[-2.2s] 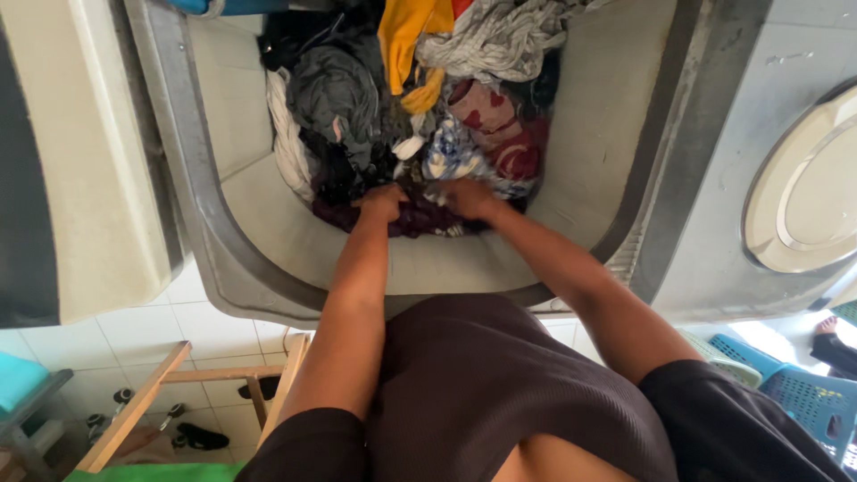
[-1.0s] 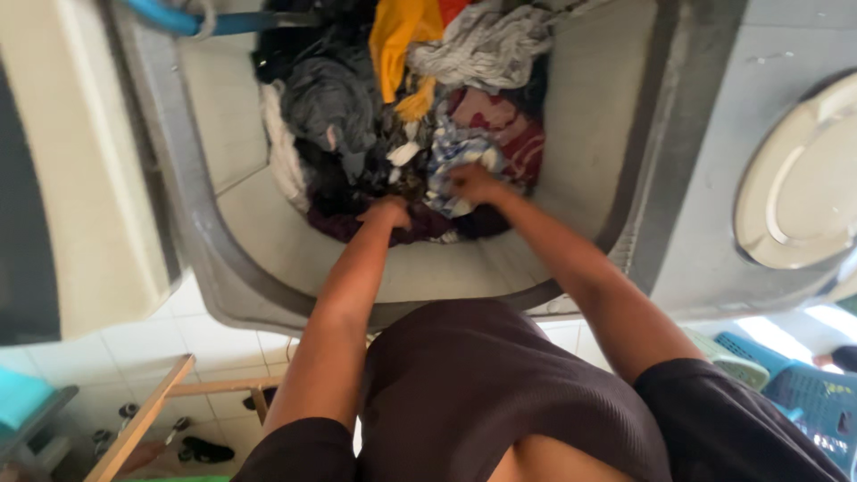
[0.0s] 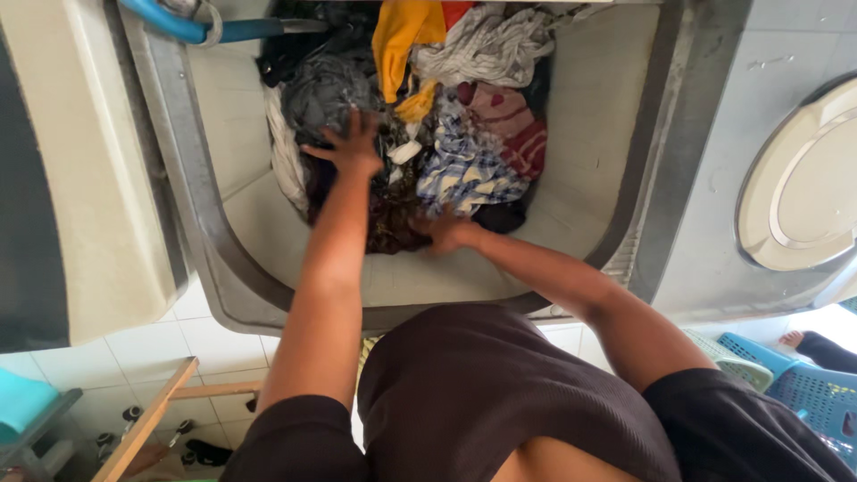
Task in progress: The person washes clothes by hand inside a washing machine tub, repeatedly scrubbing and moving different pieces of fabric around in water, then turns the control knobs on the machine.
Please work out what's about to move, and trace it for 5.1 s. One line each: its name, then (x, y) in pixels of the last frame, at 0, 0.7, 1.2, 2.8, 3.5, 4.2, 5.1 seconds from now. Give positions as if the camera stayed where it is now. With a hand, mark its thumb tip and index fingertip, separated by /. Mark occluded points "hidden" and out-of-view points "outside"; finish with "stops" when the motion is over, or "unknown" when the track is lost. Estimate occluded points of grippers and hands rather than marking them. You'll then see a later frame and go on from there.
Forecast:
blue and white plaid cloth: (463, 167) (495, 145) (471, 168) (463, 173) (461, 173) (457, 151) (474, 168)
maroon and pink patterned cloth: (509, 126) (525, 118) (510, 133) (497, 125) (504, 128) (512, 128) (512, 128)
dark purple garment: (415, 230) (439, 230) (426, 229) (430, 227) (430, 227) (433, 219) (420, 232)
left hand: (377, 167)/(372, 113) (426, 263)/(433, 242) (391, 200)/(390, 151) (393, 160)/(368, 107) (426, 195)/(428, 163) (385, 236)/(399, 198) (409, 232)/(389, 166)
right hand: (422, 250)/(414, 218) (523, 105)/(546, 59) (430, 220)/(431, 188) (472, 153)/(463, 142) (462, 188)/(460, 144) (456, 177)/(449, 163) (428, 238)/(415, 200)

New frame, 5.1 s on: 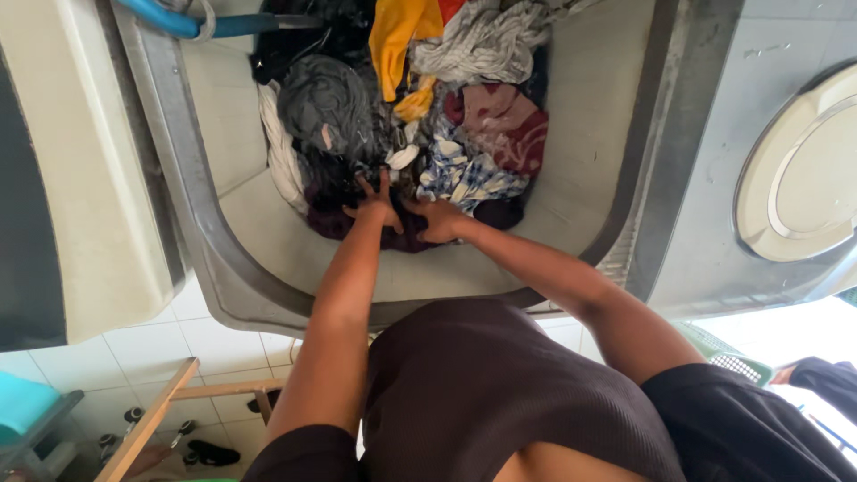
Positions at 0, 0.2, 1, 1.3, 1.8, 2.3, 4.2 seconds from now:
blue and white plaid cloth: (463, 171) (463, 171) (459, 167) (500, 200) (468, 164) (501, 174) (477, 163)
maroon and pink patterned cloth: (503, 123) (503, 123) (501, 125) (482, 156) (498, 110) (485, 126) (511, 97)
dark purple garment: (412, 230) (416, 228) (422, 228) (422, 228) (422, 228) (421, 228) (435, 224)
left hand: (402, 231)/(381, 166) (398, 232)/(381, 165) (397, 194)/(377, 138) (396, 197)/(377, 138) (399, 219)/(377, 153) (410, 224)/(388, 176) (414, 234)/(408, 211)
right hand: (422, 237)/(408, 200) (431, 203)/(421, 183) (468, 162)/(471, 152) (437, 215)/(437, 200) (491, 117)/(485, 98) (430, 195)/(444, 149) (479, 152)/(472, 141)

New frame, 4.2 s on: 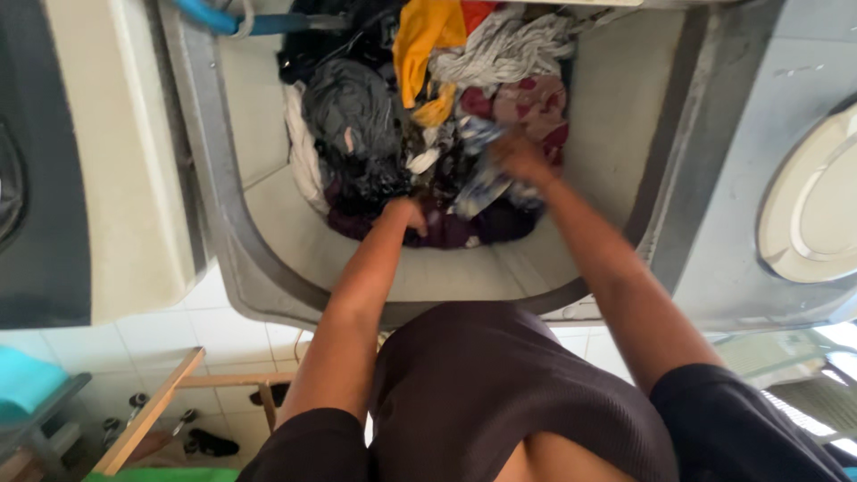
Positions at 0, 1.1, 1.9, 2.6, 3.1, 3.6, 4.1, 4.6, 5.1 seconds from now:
blue and white plaid cloth: (487, 167) (476, 155) (480, 158) (500, 107) (502, 139) (502, 139) (507, 119) (498, 145) (499, 114)
maroon and pink patterned cloth: (528, 110) (528, 110) (528, 110) (524, 80) (530, 87) stops
dark purple garment: (445, 228) (434, 227) (434, 230) (480, 195) (446, 225) (465, 217) (470, 206) (447, 218) (481, 201)
left hand: (423, 238)/(418, 214) (374, 193)/(379, 142) (399, 207)/(403, 174) (403, 235)/(418, 217) (400, 238)/(411, 201) (400, 240)/(405, 209) (445, 229)/(438, 182) (407, 222)/(417, 184) (417, 231)/(416, 212)
right hand: (490, 157)/(483, 145) (479, 154)/(477, 139) (424, 263)/(404, 244) (503, 130)/(510, 116) (441, 226)/(445, 198) (497, 207)/(470, 193) (481, 170)/(496, 152) (429, 254)/(426, 243) (506, 140)/(510, 139)

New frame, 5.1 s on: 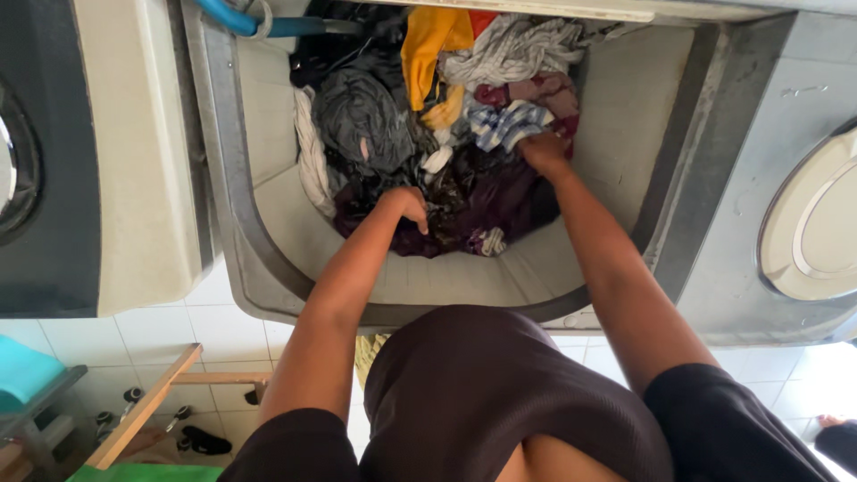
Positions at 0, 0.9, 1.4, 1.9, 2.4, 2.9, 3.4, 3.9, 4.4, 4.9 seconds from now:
blue and white plaid cloth: (509, 125) (516, 145) (517, 110) (528, 123) (528, 123) (534, 116) (531, 121) (522, 119) (471, 150) (493, 143)
maroon and pink patterned cloth: (542, 96) (542, 96) (531, 86) (545, 84) (545, 84) (545, 84) (545, 84) (539, 85) (525, 149) (508, 113)
dark purple garment: (487, 208) (463, 226) (483, 202) (461, 221) (461, 224) (488, 210) (482, 208) (495, 198) stops
dark gray garment: (363, 120) (363, 120) (366, 114) (381, 139) (366, 142) (392, 171) (394, 168) (391, 171) (394, 143) (391, 139)
left hand: (422, 233)/(421, 215) (409, 237)/(419, 201) (397, 145)/(399, 90) (413, 206)/(400, 174) (434, 188)/(425, 175) (420, 232)/(409, 210) (411, 245)/(407, 208) (405, 235)/(397, 199) (422, 193)/(408, 179) (429, 217)/(421, 155)
right hand: (515, 149)/(518, 149) (461, 200)/(461, 191) (525, 120)/(542, 104) (447, 212)/(470, 160) (473, 195)/(472, 160) (488, 161)/(495, 145) (433, 244)/(427, 214) (543, 124)/(563, 90) (468, 208)/(479, 187) (524, 142)/(529, 137)

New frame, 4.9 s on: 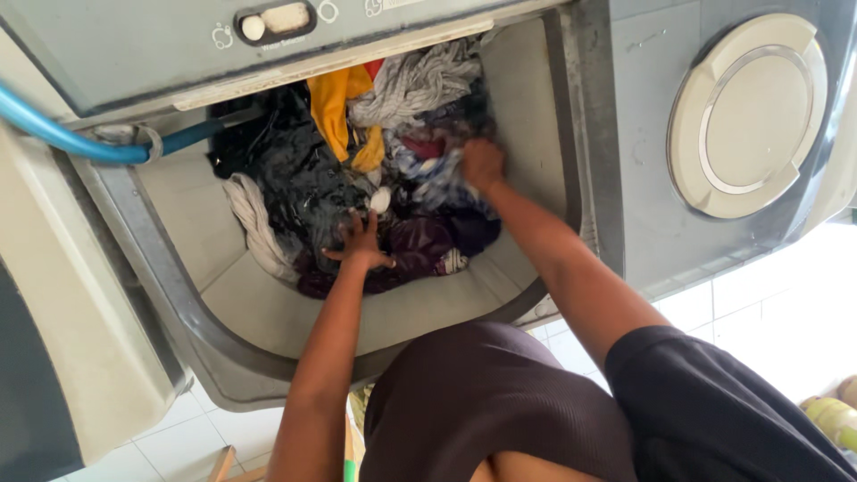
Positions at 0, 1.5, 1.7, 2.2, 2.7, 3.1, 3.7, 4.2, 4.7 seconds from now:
blue and white plaid cloth: (437, 174) (408, 169) (408, 167) (419, 193) (448, 188) (405, 215) (458, 169) (487, 171) (447, 191)
maroon and pink patterned cloth: (439, 143) (453, 153) (452, 154) (460, 161) (473, 154) (442, 186) (448, 140) (445, 155) (457, 161)
dark purple garment: (418, 246) (422, 242) (419, 245) (419, 252) (425, 248) (405, 264) (427, 252) (435, 253) (433, 262)
dark gray garment: (325, 214) (310, 205) (311, 207) (319, 206) (349, 207) (340, 230) (345, 208) (353, 219) (357, 231)
left hand: (396, 264)/(371, 210) (386, 264)/(375, 215) (387, 269)/(376, 223) (387, 266)/(386, 229) (400, 269)/(393, 221) (391, 279)/(381, 239) (379, 261)/(376, 247) (427, 267)/(419, 227) (410, 285)/(392, 263)
right hand: (463, 164)/(467, 158) (426, 228)/(423, 194) (414, 215)/(420, 200) (439, 210)/(446, 189) (468, 210)/(477, 168) (433, 241)/(425, 221) (480, 142)/(488, 122) (433, 200)/(430, 176) (457, 186)/(449, 174)

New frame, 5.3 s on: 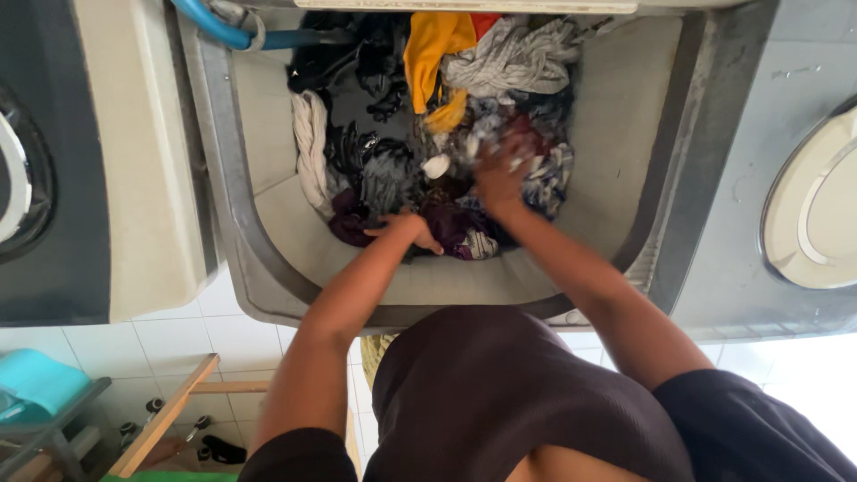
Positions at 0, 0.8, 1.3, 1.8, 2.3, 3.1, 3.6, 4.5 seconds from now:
blue and white plaid cloth: (538, 171) (492, 157) (537, 169) (515, 170) (515, 170) (515, 170) (515, 170) (507, 159)
left hand: (443, 252)/(409, 213) (429, 223)/(412, 210) (430, 240)/(410, 190) (411, 238)/(408, 201) (449, 239)/(445, 195) (444, 237)/(431, 217) (453, 253)/(437, 225) (441, 207)/(433, 189)
right hand: (484, 178)/(485, 144) (494, 153)/(495, 130) (470, 197)/(486, 146) (436, 246)/(433, 225) (462, 208)/(460, 204) (484, 242)/(496, 225) (502, 230)/(502, 219) (487, 192)/(503, 172)

